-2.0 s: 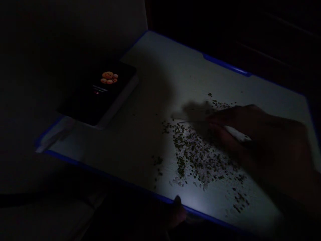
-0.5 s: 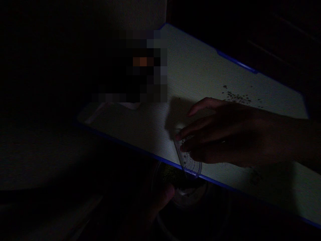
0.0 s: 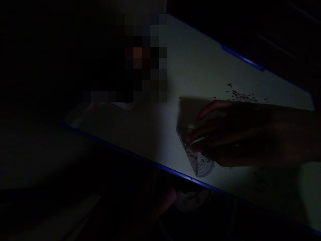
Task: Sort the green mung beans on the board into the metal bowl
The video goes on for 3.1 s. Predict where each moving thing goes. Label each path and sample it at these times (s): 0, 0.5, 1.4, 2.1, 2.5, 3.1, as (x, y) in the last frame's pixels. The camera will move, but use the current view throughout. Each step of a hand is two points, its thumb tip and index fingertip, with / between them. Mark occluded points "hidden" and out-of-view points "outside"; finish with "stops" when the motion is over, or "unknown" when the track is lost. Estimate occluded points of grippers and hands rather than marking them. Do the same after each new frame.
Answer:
clear plastic protractor: (197, 154) (231, 149) (206, 121) (211, 162) (191, 137) (194, 148)
metal bowl: (193, 203) (202, 204) (200, 211) (200, 214) (201, 213) (193, 210)
pile of green mung beans: hidden (238, 135) (228, 139) (245, 136) (241, 138) (241, 138)
left hand: (170, 180)/(175, 164) (179, 181)/(183, 165) (189, 184)/(196, 166) (180, 181)/(178, 155) (182, 183)/(172, 155) (165, 179)/(174, 163)
right hand: (213, 166)/(214, 169) (268, 147)/(244, 147) (222, 128)/(206, 125) (236, 177)/(219, 167) (209, 142)/(194, 135) (228, 157)/(206, 155)

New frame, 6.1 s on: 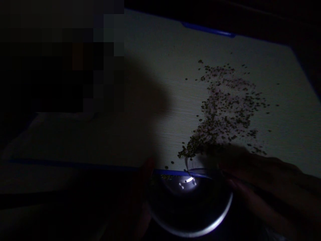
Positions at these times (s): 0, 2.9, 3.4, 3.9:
clear plastic protractor: hidden (202, 166) (283, 163) (230, 144)
metal bowl: (190, 199) hidden hidden (213, 202)

